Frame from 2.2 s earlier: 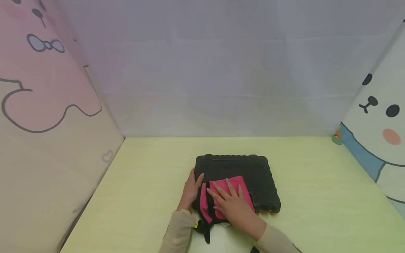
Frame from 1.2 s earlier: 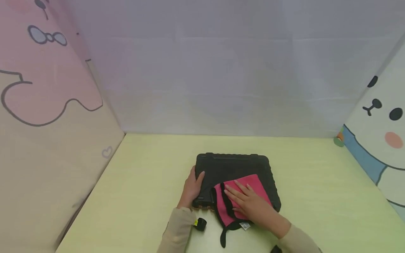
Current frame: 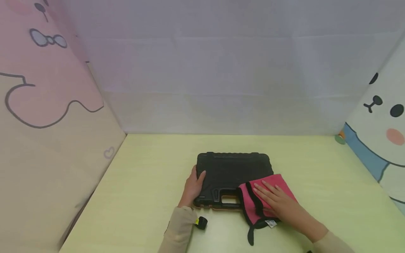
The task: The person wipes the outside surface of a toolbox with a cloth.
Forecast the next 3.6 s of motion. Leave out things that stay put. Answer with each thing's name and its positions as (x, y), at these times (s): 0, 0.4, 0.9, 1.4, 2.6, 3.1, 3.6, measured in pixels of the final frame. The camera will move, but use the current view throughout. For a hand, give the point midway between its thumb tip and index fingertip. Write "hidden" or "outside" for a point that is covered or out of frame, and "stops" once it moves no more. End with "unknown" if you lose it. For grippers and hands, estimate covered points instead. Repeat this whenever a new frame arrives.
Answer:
pink cloth with black trim: (266, 200) (239, 198) (251, 200) (262, 200) (272, 200) (262, 200) (219, 200)
right hand: (255, 202) (224, 200) (238, 202) (256, 202) (264, 201) (245, 201) (209, 203)

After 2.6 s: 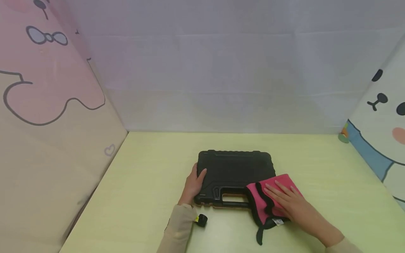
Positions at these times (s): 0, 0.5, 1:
pink cloth with black trim: (273, 200) (262, 199) (220, 199)
right hand: (265, 200) (246, 200) (210, 201)

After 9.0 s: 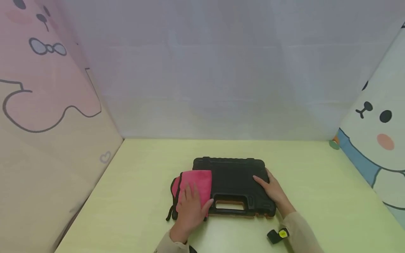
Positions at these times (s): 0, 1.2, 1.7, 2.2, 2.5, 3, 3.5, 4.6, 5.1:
pink cloth with black trim: (192, 193) (195, 174) (192, 190) (194, 169) (194, 177) (190, 195) (192, 167) (191, 174) (189, 184)
left hand: (200, 190) (206, 168) (203, 185) (203, 163) (202, 172) (201, 186) (199, 160) (198, 167) (197, 177)

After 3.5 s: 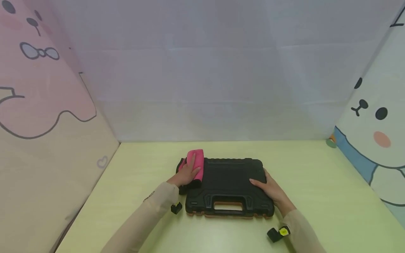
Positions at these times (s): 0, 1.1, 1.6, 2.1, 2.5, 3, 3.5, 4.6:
pink cloth with black trim: (190, 169) (190, 176) (188, 187) (188, 199) (190, 173) (196, 174) (235, 179) (243, 194)
left hand: (197, 162) (197, 169) (196, 179) (197, 188) (197, 163) (216, 173) (256, 196) (230, 178)

